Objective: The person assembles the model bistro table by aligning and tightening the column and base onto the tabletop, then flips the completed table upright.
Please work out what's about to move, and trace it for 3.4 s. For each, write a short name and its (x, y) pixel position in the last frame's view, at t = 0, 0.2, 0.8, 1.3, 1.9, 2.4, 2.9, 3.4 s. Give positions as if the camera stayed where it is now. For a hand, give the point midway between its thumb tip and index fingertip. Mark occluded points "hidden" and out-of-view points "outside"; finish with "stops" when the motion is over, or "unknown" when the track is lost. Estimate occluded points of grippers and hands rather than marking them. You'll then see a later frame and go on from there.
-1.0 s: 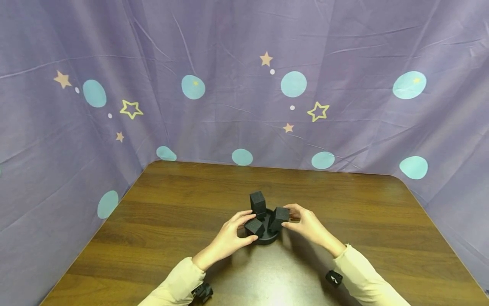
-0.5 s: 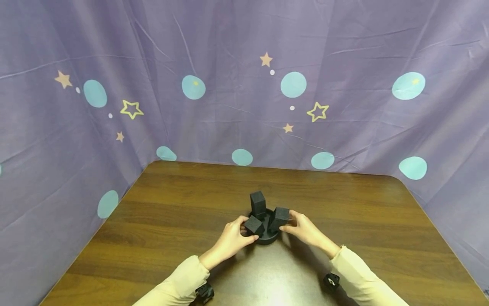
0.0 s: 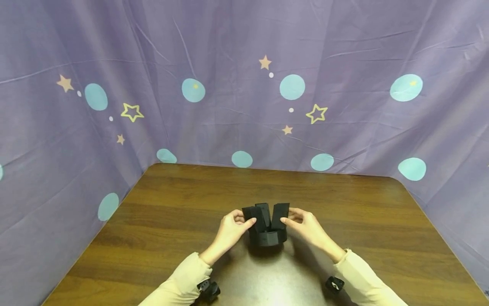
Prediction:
left hand: (245, 220) (245, 218) (243, 220) (246, 240) (248, 235) (249, 220) stops
right hand: (279, 215) (278, 214) (278, 216) (276, 230) (279, 224) (280, 211) stops

